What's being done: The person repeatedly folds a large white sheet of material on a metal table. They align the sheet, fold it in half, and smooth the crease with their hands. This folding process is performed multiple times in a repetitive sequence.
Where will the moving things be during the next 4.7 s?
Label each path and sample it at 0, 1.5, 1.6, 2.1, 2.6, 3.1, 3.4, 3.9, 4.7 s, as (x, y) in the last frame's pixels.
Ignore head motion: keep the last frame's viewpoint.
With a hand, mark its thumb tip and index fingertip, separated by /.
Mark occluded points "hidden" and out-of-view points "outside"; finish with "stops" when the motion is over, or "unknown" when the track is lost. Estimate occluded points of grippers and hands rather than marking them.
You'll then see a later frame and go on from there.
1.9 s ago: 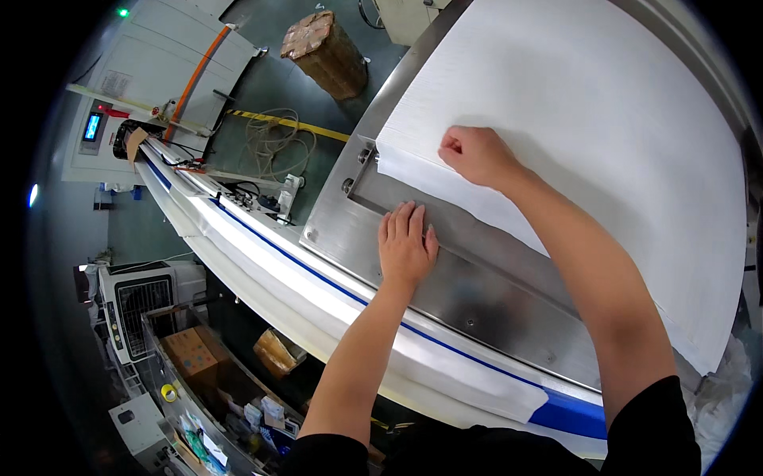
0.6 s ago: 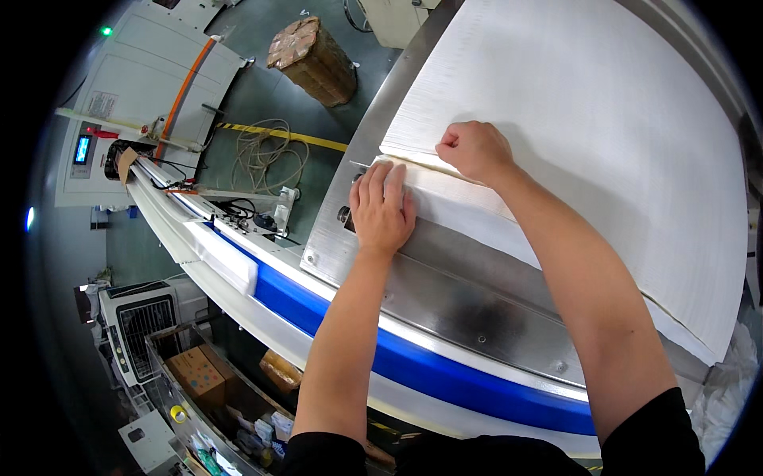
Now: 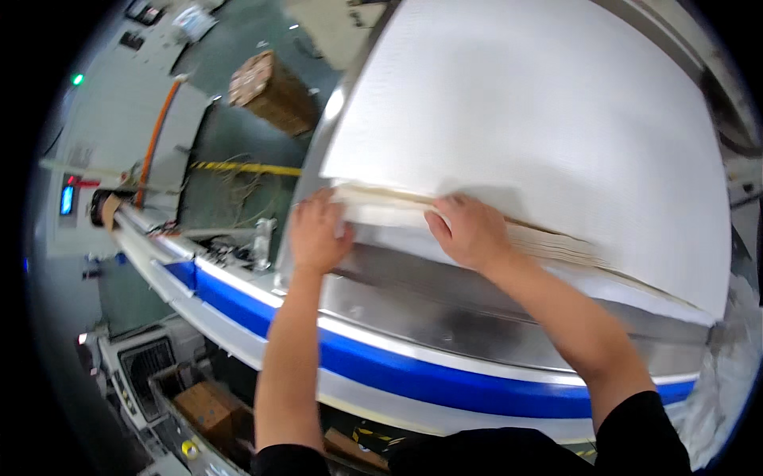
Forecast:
long folded white sheet stack: (501, 238) (591, 285) (602, 289) (529, 393) (482, 396) (521, 400) (516, 396) (404, 379) (404, 379)
left hand: (342, 223)/(338, 204) (287, 196)/(297, 188) (280, 195)/(289, 184) (269, 343)/(275, 332) (272, 334)/(264, 329) (286, 313)/(282, 302) (292, 304)/(291, 298) (379, 248)/(366, 230) (393, 251)/(381, 231)
right hand: (435, 215)/(443, 215) (723, 328)/(721, 321) (728, 337)/(727, 329) (691, 400)/(690, 398) (679, 406)/(678, 408) (662, 416)/(663, 404) (658, 399)/(660, 392) (623, 328)/(624, 325) (377, 157)/(382, 157)

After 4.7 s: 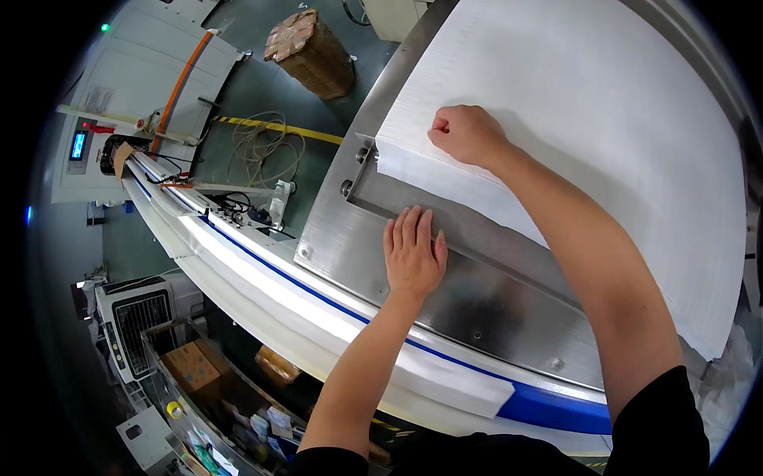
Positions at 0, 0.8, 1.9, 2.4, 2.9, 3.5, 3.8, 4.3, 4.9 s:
long folded white sheet stack: hidden (500, 205) (606, 297) (612, 290) (592, 370) (542, 412) (527, 406) (572, 411) (612, 425)
left hand: (438, 236)/(429, 212) (407, 168)/(405, 141) (359, 144)/(354, 147) (354, 152)/(362, 145) (287, 248)/(298, 238) (303, 313)/(296, 308) (284, 290)/(278, 284) (322, 297)/(320, 281) (408, 296)/(410, 278)
right hand: (438, 133)/(443, 134) (440, 134)/(442, 134) (706, 347)/(705, 347) (712, 364)/(713, 356) (699, 418)/(701, 409) (661, 442)/(661, 445) (656, 442)/(656, 443) (665, 439)/(666, 437) (654, 429)/(662, 421)

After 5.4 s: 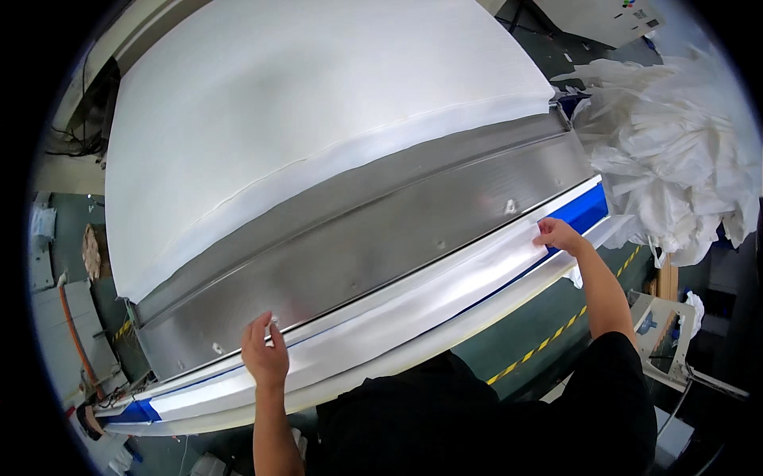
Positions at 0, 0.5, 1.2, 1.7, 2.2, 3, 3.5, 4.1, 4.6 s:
long folded white sheet stack: (370, 333) (299, 363) (217, 402) (198, 409) (110, 344) (110, 344) (110, 344) (110, 344) hidden
left hand: (272, 327)/(269, 317) (410, 343)/(410, 316) (350, 367)/(353, 358) (345, 411)/(333, 401) (372, 447)/(372, 447) outside outside outside outside
right hand: (535, 243)/(537, 233) (467, 321)/(467, 304) (305, 329)/(316, 358) (295, 346)/(304, 367) (296, 377)/(300, 376) outside outside (191, 474)/(193, 470) (165, 457)/(168, 454)

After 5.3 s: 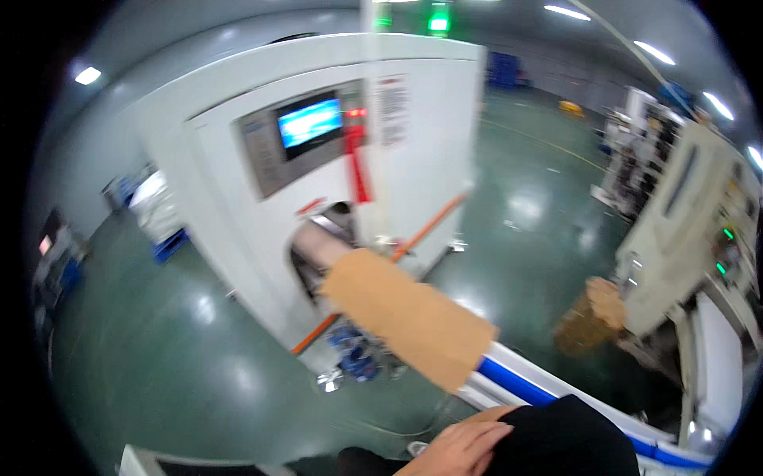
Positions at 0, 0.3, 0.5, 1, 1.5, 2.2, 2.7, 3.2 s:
left hand: (498, 448)/(514, 429) (391, 418)/(396, 400) (303, 383)/(302, 367) (197, 319)/(196, 305) (149, 270)/(148, 257) (122, 246)/(122, 238) (116, 224)/(115, 219) (112, 223)/(113, 221)
right hand: (373, 429)/(376, 430) (309, 420)/(315, 422) (264, 403)/(271, 406) (211, 360)/(218, 364) (146, 331)/(151, 335) (142, 292)/(145, 295) (118, 275)/(121, 279) (132, 256)/(134, 258)

